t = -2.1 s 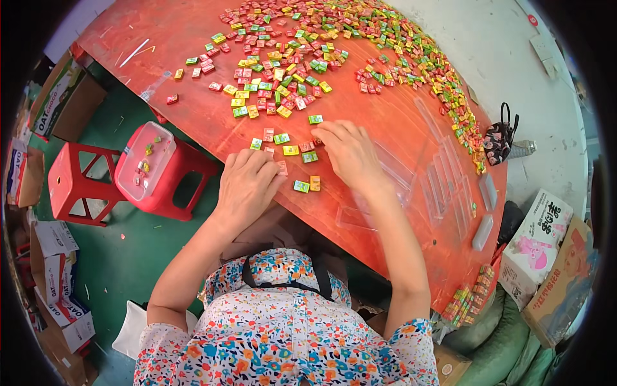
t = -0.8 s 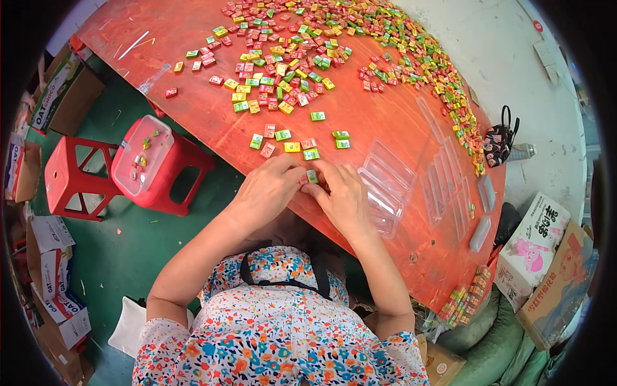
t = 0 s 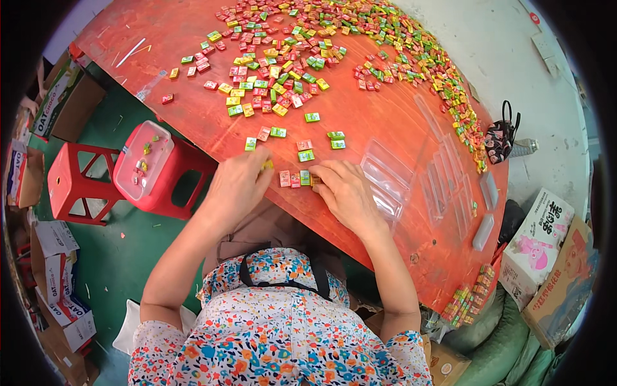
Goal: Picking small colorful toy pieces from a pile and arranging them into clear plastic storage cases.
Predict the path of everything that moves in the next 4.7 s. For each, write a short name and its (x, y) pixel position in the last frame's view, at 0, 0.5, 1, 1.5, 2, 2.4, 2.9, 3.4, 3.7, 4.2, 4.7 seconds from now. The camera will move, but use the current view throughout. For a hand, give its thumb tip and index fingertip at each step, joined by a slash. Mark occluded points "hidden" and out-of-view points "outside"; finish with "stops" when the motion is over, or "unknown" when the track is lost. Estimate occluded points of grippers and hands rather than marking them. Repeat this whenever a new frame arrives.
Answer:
yellow toy carton: (267, 165) (272, 177) stops
green toy carton: (306, 155) (310, 151) (326, 179) stops
pink toy carton: (304, 145) (304, 145) (304, 145) (304, 145) (296, 149) (265, 177) stops
left hand: (269, 169)/(263, 161) (279, 187)/(264, 170) (280, 186)/(265, 165) (262, 150)/(263, 139) (251, 167)/(259, 154) (249, 168)/(251, 151) (283, 195)/(272, 166) (288, 190)/(277, 166) (269, 196)/(263, 165) (268, 195)/(265, 168) (264, 183)/(261, 171)
right hand: (317, 186)/(314, 168) (305, 155)/(313, 143) (329, 180)/(332, 163) (327, 145)/(337, 132) (297, 156)/(296, 140) (271, 181)/(263, 161) (314, 195)/(315, 163) (310, 189)/(312, 165) (313, 167)/(317, 148) (294, 110)/(292, 102) (294, 122)/(288, 111)

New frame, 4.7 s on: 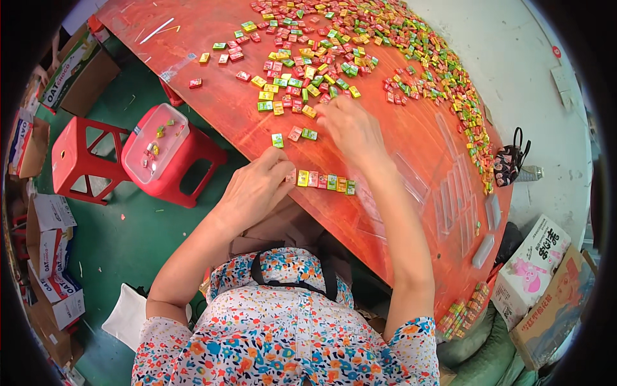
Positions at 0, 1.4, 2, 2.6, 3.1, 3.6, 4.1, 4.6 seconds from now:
green toy carton: (332, 182) (334, 183) (333, 183) (348, 187) (413, 182) stops
yellow toy carton: (303, 179) (306, 175) (304, 177) (321, 179) (400, 166) stops
pink toy carton: (313, 179) (314, 177) (314, 179) (330, 181) (403, 172) stops
red toy carton: (322, 181) (324, 182) (323, 183) (338, 186) (407, 178) (409, 178) stops
orange-yellow toy carton: (341, 184) hidden (344, 184) (390, 184) (420, 185) stops
green toy carton: (351, 187) hidden (352, 184) (396, 187) (425, 189) stops
pink toy carton: (291, 177) hidden hidden hidden hidden hidden hidden (398, 162)
left hand: (290, 182)/(288, 170) (302, 187)/(296, 169) (298, 190)/(299, 163) (316, 188)/(318, 169) (391, 172)/(398, 159) (381, 212)/(400, 164) (361, 193)/(370, 138) (292, 155)/(279, 111)
right hand: (324, 125)/(319, 113) (333, 194)/(337, 171) (350, 193)/(355, 172) (344, 196)/(347, 179) (411, 190)/(418, 176) (391, 200)/(408, 174) (390, 183)/(403, 156) (307, 135)/(310, 104)

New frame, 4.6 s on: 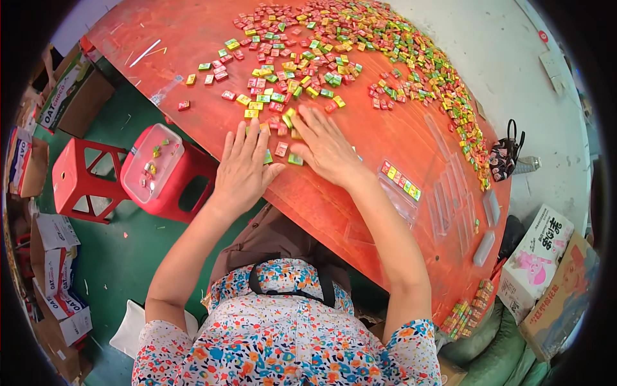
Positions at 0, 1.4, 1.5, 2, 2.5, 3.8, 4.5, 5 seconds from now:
left hand: (281, 169)/(266, 127) (294, 208)/(288, 185) (295, 211)/(289, 186) (295, 214)/(291, 191) (305, 210)/(298, 195) (298, 204)/(298, 186) (277, 184)/(283, 171) (279, 201)/(273, 190)
right hand: (295, 149)/(296, 118) (321, 190)/(323, 179) (318, 193)/(320, 182) (317, 196)/(313, 182) (321, 202)/(322, 192) (335, 197)/(335, 178) (341, 198)/(335, 180) (338, 202)/(334, 182)

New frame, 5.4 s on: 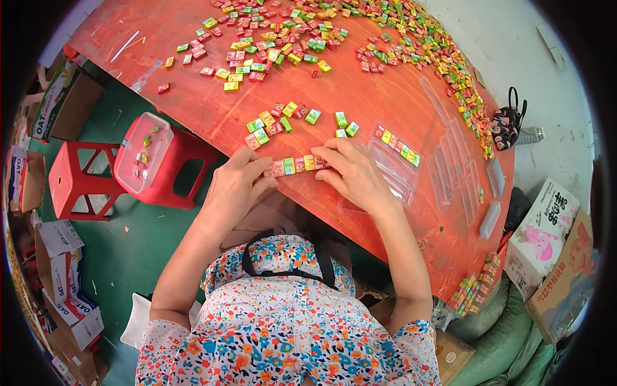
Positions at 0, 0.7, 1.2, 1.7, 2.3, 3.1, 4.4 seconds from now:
green toy carton: (288, 166) (363, 160) (386, 158) stops
orange-yellow toy carton: (299, 165) (369, 163) (388, 164) hidden hidden hidden hidden
left hand: (272, 186)/(269, 162) (345, 160)/(347, 146) (362, 173)/(373, 148) (352, 177)/(365, 143) (280, 152)/(270, 111) (288, 150)/(302, 138) (272, 106)/(271, 100)
right hand: (321, 175)/(316, 151) (381, 176)/(386, 162) (397, 183)/(407, 165) (388, 176)/(397, 151) (304, 173)/(308, 141) (310, 176)/(307, 158) (305, 108)/(309, 100)

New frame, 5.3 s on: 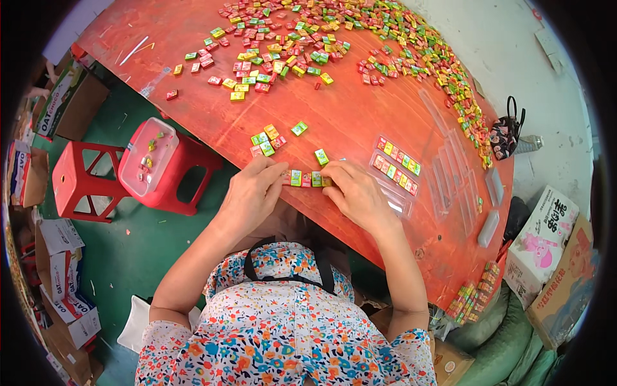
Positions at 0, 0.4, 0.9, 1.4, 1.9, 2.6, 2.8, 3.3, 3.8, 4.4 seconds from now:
red toy carton: (307, 179) (307, 179) (307, 179) (307, 179) (304, 178) (304, 179) (309, 177) (378, 191) stops
green toy carton: (296, 178) (296, 178) (296, 178) (296, 178) (293, 177) (293, 177) (299, 174) (371, 188) (367, 184) hidden
green toy carton: (316, 179) (316, 179) (316, 179) (316, 179) (314, 176) (315, 178) (321, 176) (386, 194) stops
left hand: (277, 175)/(282, 163) (259, 131)/(272, 118) (270, 134)/(272, 125) (263, 142)/(262, 135) (277, 183)/(272, 167) (293, 190)/(287, 171) (301, 185)/(294, 168) (365, 196)/(370, 178) (350, 232)/(366, 177) (357, 228)/(369, 171)
right hand: (328, 184)/(327, 170) (290, 141)/(283, 132) (337, 165)/(337, 147) (334, 186)/(341, 170) (330, 189)/(336, 166) (319, 189)/(320, 169) (326, 186)/(326, 168) (386, 203)/(391, 188) (371, 215)/(388, 183) (375, 194)/(387, 170)

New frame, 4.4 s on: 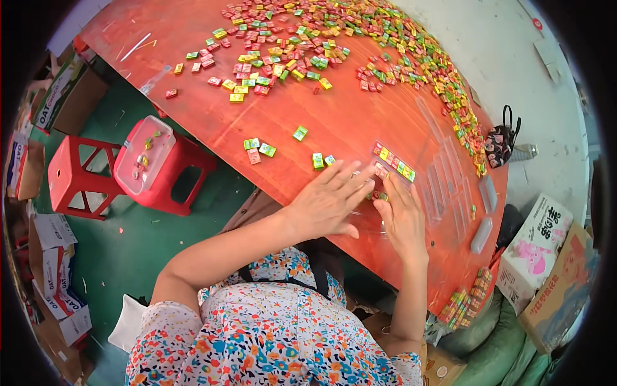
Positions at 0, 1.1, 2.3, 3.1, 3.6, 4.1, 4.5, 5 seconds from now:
red toy carton: hidden hidden (291, 172) (291, 172) (292, 180) (296, 180) stops
yellow toy carton: hidden hidden (311, 163) (316, 178) (306, 190) (306, 180) stops
yellow toy carton: hidden hidden hidden (274, 145) (274, 145) (274, 145) (276, 144) (280, 180)
green toy carton: hidden hidden hidden hidden hidden hidden (331, 173) (320, 180)
left hand: (354, 234)/(367, 178) (269, 110)/(276, 82) (280, 165)/(283, 148) (286, 194)/(278, 179) (287, 187)/(277, 176) (289, 188)/(282, 175) (274, 151)/(272, 135) (275, 186)/(277, 171)
right hand: (372, 202)/(385, 178) (296, 95)/(296, 75) (317, 161)/(316, 154) (319, 186)/(315, 168) (309, 202)/(308, 184) (308, 189)/(310, 170) (339, 176)/(342, 162) (321, 189)/(321, 171)

